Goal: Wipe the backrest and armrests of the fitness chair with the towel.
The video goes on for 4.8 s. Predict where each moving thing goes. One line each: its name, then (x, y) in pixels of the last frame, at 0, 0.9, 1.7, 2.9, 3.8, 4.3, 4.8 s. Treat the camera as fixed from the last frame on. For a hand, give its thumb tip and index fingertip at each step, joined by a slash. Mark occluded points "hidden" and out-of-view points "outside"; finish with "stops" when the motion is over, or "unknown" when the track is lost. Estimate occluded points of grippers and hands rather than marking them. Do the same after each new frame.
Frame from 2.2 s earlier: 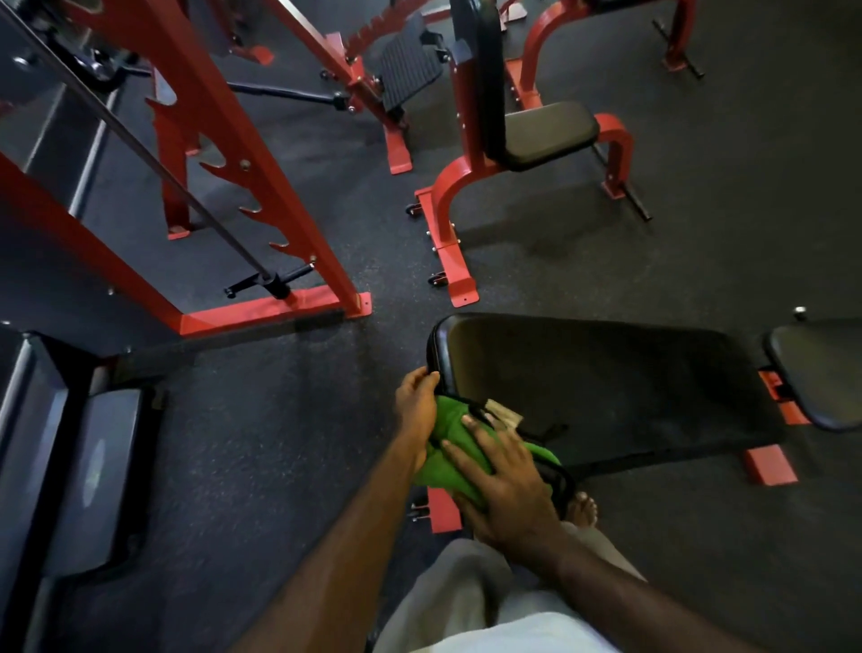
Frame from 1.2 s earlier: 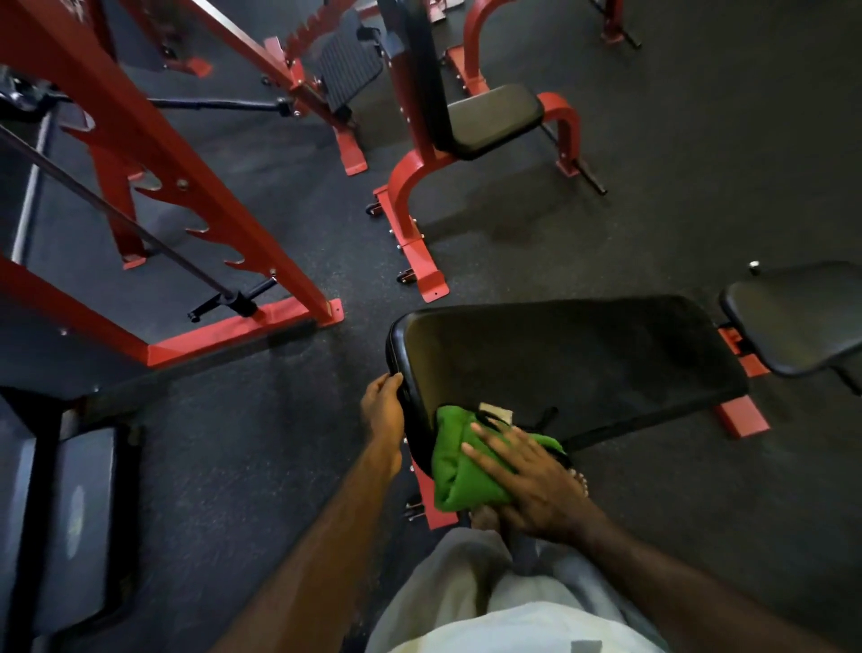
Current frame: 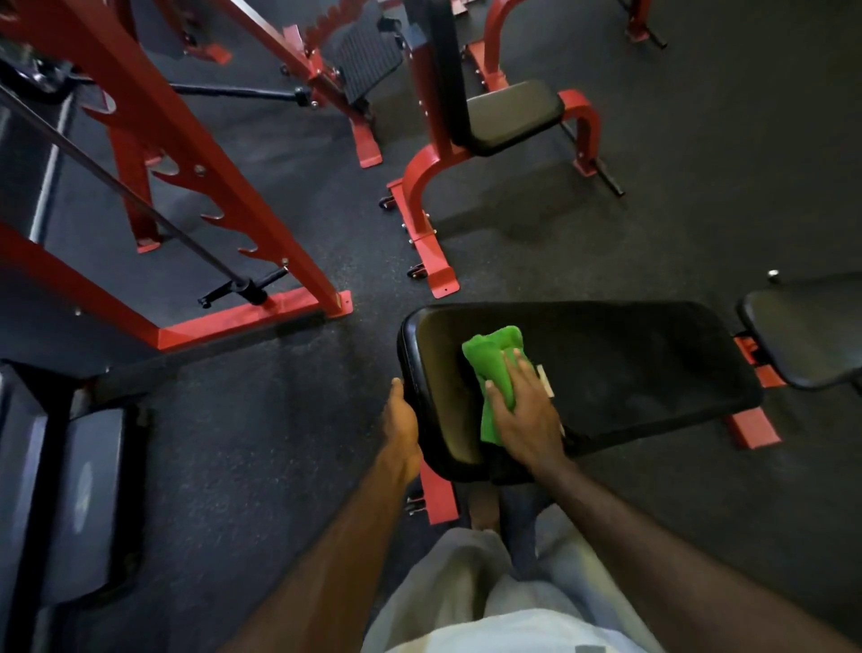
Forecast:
green towel with black trim: (502, 381) (412, 383) (404, 388) (439, 444) (467, 418) (532, 394) (532, 407)
left hand: (404, 378)/(426, 386) (376, 395)/(413, 383) (361, 410)/(395, 404) (406, 374)/(394, 359) (421, 369)/(393, 341) (453, 391)/(441, 352) (495, 415)/(488, 371)
right hand: (487, 385)/(502, 352) (423, 419)/(395, 387) (397, 420)/(397, 403) (438, 479)/(418, 436) (478, 460)/(461, 409) (518, 414)/(540, 379) (530, 449)/(527, 397)

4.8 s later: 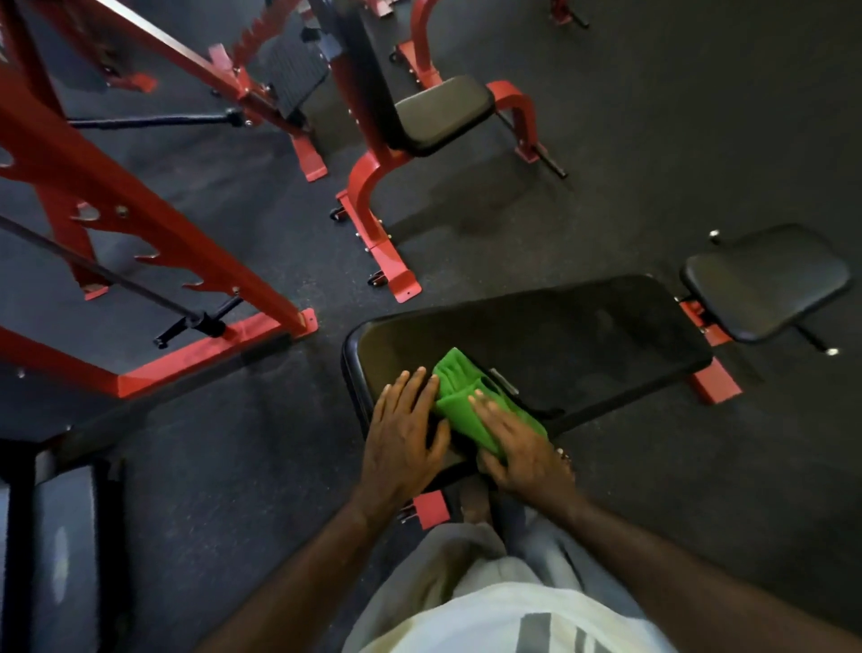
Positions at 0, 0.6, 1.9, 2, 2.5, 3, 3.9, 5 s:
green towel with black trim: (481, 407) (475, 401) (372, 326) (395, 314) (396, 322) (449, 352) (490, 391) (444, 382)
left hand: (443, 422)/(432, 378) (429, 420)/(402, 373) (396, 397)/(359, 364) (395, 396)/(356, 364) (395, 397)/(359, 364) (415, 405)/(392, 363) (420, 404)/(421, 369) (416, 409)/(380, 361)
right hand: (484, 449)/(474, 397) (479, 444)/(475, 395) (376, 348)/(365, 316) (385, 328)/(384, 301) (408, 341)/(399, 308) (452, 388)/(443, 349) (489, 429)/(499, 387) (446, 423)/(431, 373)

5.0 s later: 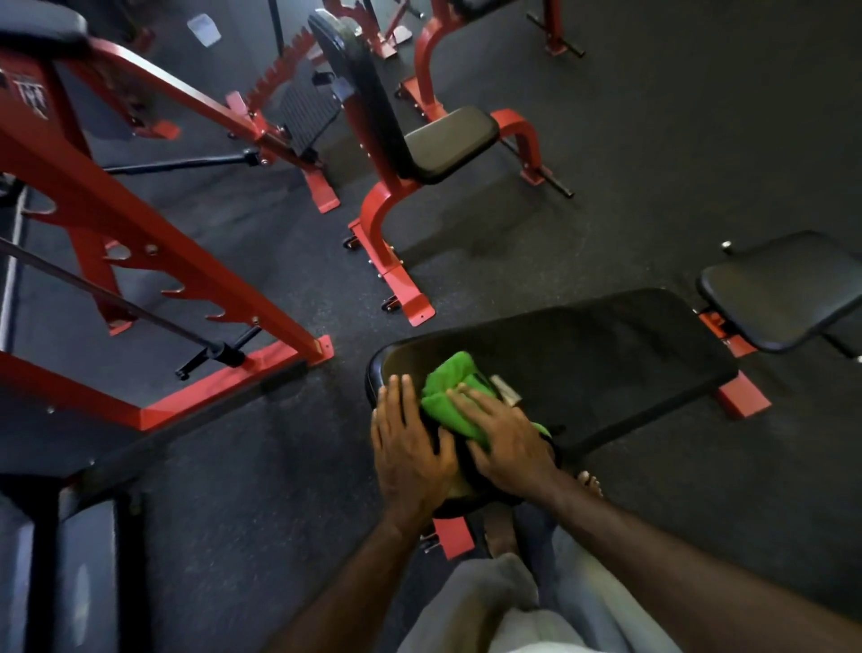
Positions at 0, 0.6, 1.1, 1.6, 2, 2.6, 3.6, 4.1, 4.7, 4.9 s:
green towel with black trim: (469, 401) (409, 363) (508, 355) (541, 375) (592, 367) (599, 347) (582, 316) (622, 303) (619, 322) (644, 323)
left hand: (442, 429)/(405, 383) (439, 426)/(385, 387) (467, 414)/(443, 373) (522, 365)/(502, 342) (561, 336)/(536, 324) (584, 329)/(555, 313) (586, 328)/(548, 307) (584, 335)/(551, 312) stops
right hand: (473, 442)/(455, 392) (424, 393)/(394, 355) (505, 380)/(500, 348) (537, 415)/(532, 368) (599, 399)/(595, 358) (596, 380)/(588, 339) (574, 338)/(567, 309) (619, 319)/(620, 296) (627, 348)/(615, 317) (631, 338)/(636, 319)

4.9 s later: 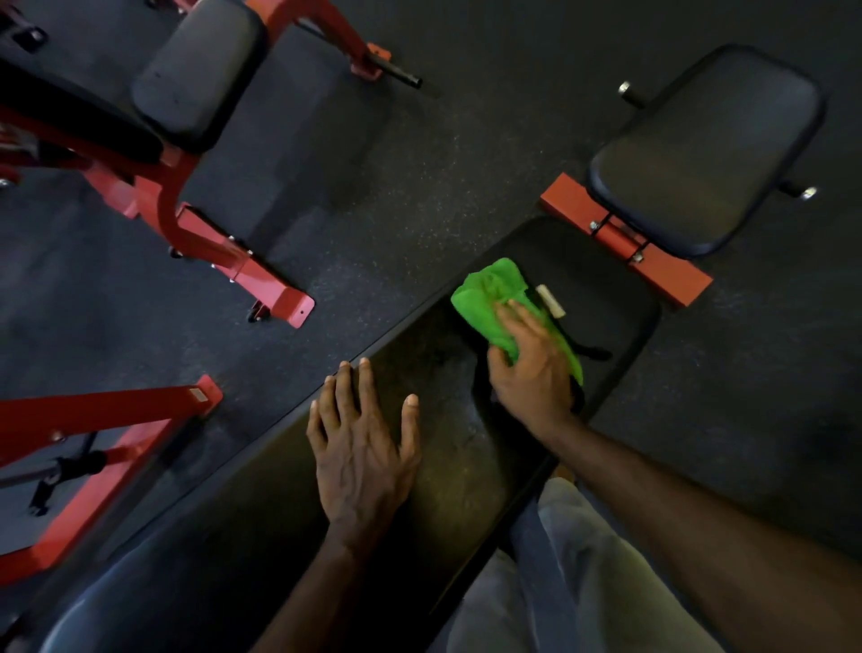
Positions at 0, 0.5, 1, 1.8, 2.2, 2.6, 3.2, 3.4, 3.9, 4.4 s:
green towel with black trim: (509, 316) (481, 413) (500, 443) (363, 565) outside outside outside (142, 652) (162, 566) (290, 430)
left hand: (409, 400)/(361, 364) (407, 402)/(366, 362) (405, 403)/(390, 367) (285, 476)/(265, 429) (176, 551)/(171, 515) (80, 612)/(86, 569) (42, 639)/(67, 597) (55, 629)/(56, 595) (64, 629)/(92, 585) (235, 452)/(239, 454)
right hand: (495, 350)/(498, 309) (490, 460)/(471, 408) (503, 484)/(509, 438) (346, 620)/(351, 557) outside outside outside outside/(149, 622) (172, 631)/(148, 552) (298, 466)/(287, 407)

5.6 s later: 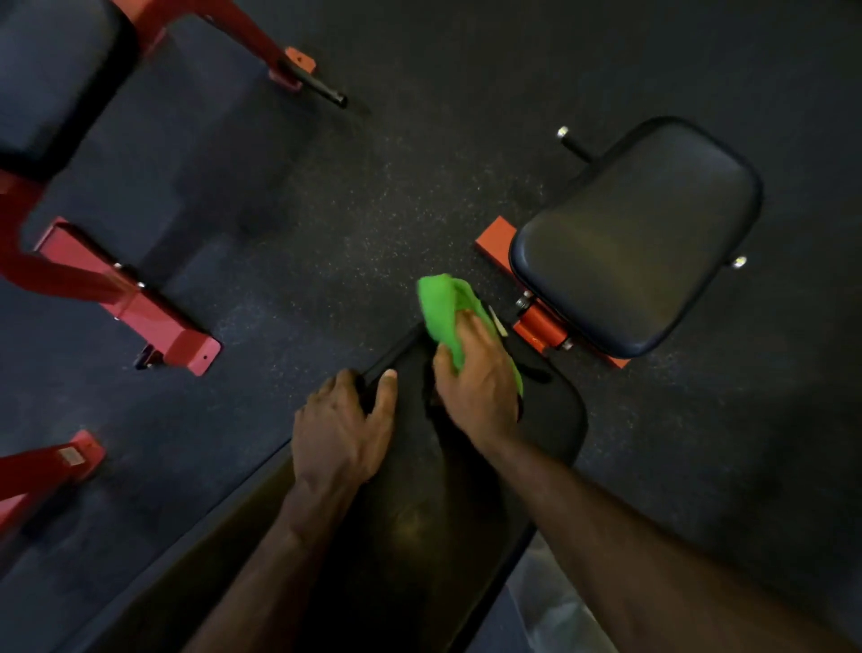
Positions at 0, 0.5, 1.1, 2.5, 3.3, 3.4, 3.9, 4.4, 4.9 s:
green towel with black trim: (462, 327) (457, 330) (521, 361) (456, 503) outside outside outside outside outside
left hand: (392, 374)/(370, 386) (455, 342)/(412, 332) (482, 380)/(441, 322) (419, 544)/(398, 471) outside outside outside outside outside
right hand: (441, 350)/(455, 317) (472, 371)/(462, 326) (518, 406)/(519, 359) (454, 573)/(454, 505) outside outside outside outside outside

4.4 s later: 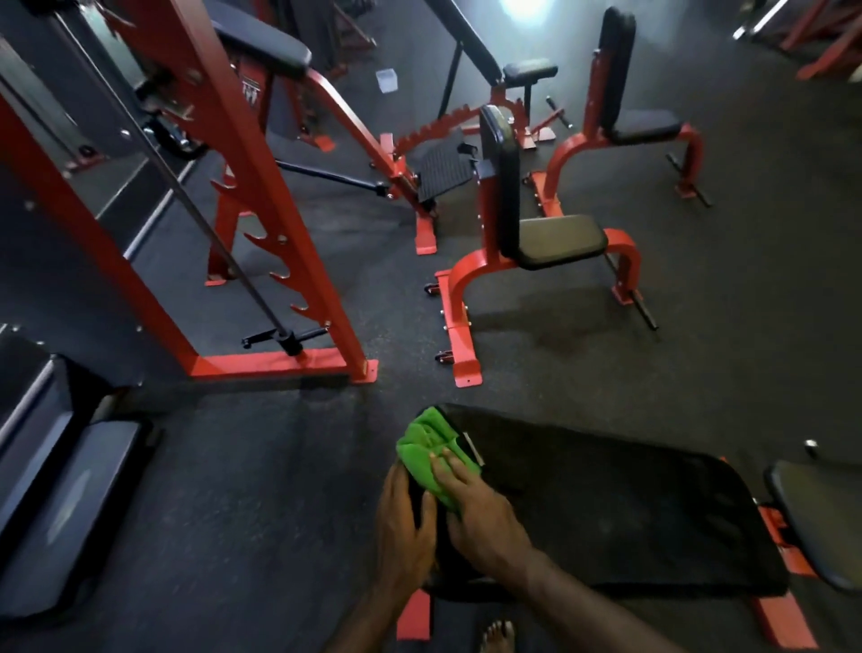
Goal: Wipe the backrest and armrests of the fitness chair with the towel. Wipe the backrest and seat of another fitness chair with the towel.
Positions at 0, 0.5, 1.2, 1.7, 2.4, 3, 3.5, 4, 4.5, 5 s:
green towel with black trim: (438, 458) (422, 429) (581, 500) (861, 570) outside outside outside outside outside outside
left hand: (430, 490)/(413, 460) (409, 495)/(392, 468) (572, 508)/(547, 457) (834, 531)/(801, 489) outside outside outside outside outside outside
right hand: (448, 503)/(433, 451) (423, 457)/(402, 420) (601, 534)/(587, 490) outside/(856, 541) outside outside outside outside outside outside

